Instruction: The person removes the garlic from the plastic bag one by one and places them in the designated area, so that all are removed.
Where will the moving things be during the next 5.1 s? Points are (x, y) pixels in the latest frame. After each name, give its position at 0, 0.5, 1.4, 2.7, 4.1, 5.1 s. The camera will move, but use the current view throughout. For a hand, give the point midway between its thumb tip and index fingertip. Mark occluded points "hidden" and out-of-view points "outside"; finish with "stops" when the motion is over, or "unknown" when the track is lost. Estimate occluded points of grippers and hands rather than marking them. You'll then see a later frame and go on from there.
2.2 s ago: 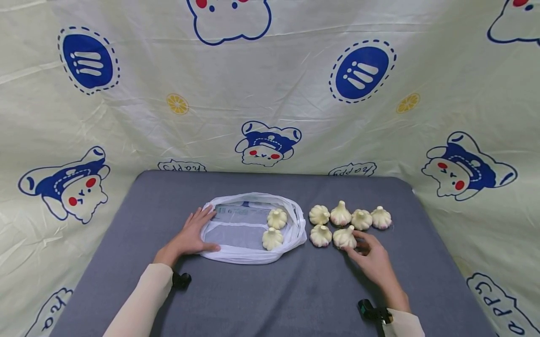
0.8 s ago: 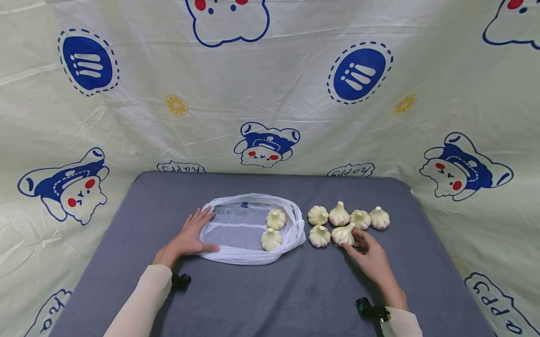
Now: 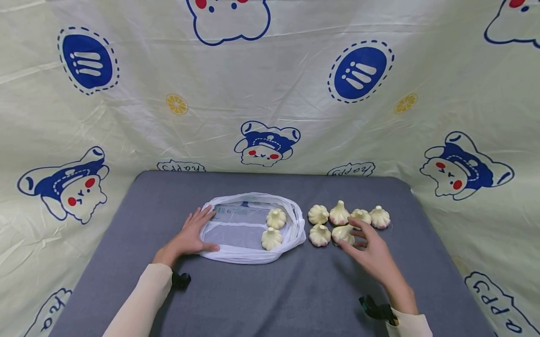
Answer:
white garlic bulb: (272, 239) (272, 239) (270, 239) (253, 243) (245, 233) (241, 228)
right hand: (351, 227) (322, 220) (281, 234) (262, 239) (255, 229) (251, 224)

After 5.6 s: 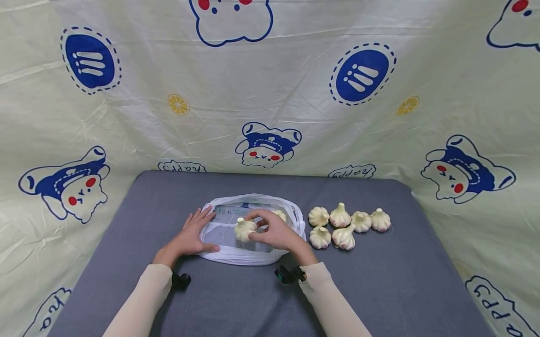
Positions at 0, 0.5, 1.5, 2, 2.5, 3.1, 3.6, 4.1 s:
white garlic bulb: (246, 230) (252, 233) (282, 231) (303, 229) (323, 229) (352, 234) (372, 240) (377, 245)
right hand: (256, 227) (263, 229) (295, 229) (317, 228) (336, 228) (365, 232) (383, 237) (389, 242)

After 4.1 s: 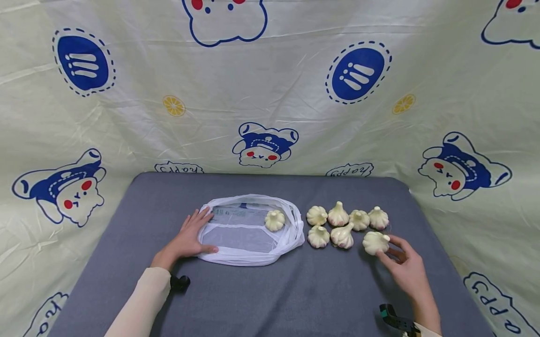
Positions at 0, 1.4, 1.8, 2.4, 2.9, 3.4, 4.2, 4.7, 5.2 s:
white garlic bulb: (375, 243) (366, 242) stops
white garlic bulb: (274, 220) (274, 220) (274, 220) (274, 220) (274, 220) (274, 220) (274, 220) (274, 221) (256, 223)
right hand: (387, 240) (379, 240) (379, 240) (378, 238) (381, 235) (368, 214) (299, 213) (278, 218) (263, 220)

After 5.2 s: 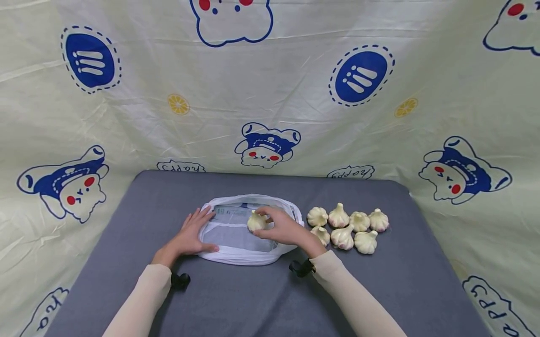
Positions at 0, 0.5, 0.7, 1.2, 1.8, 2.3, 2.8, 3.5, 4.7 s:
white garlic bulb: (257, 223) (253, 220) (252, 221) (247, 221) (244, 222) (244, 222) (242, 218) (246, 215) (274, 223)
right hand: (265, 220) (259, 218) (259, 217) (254, 216) (253, 218) (253, 218) (253, 216) (257, 213) (287, 221)

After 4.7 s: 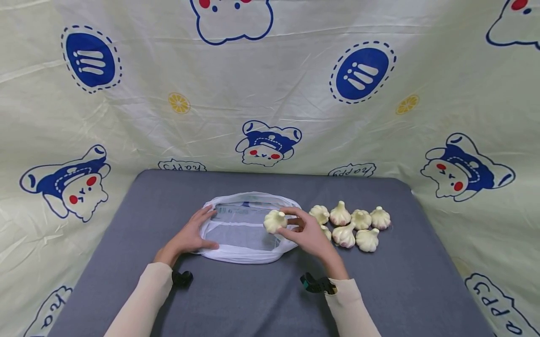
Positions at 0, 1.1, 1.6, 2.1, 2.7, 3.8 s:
white garlic bulb: (275, 222) (342, 232) (371, 233) (390, 235) (394, 240) (386, 239)
right hand: (288, 219) (354, 230) (382, 231) (400, 232) (405, 238) (404, 232)

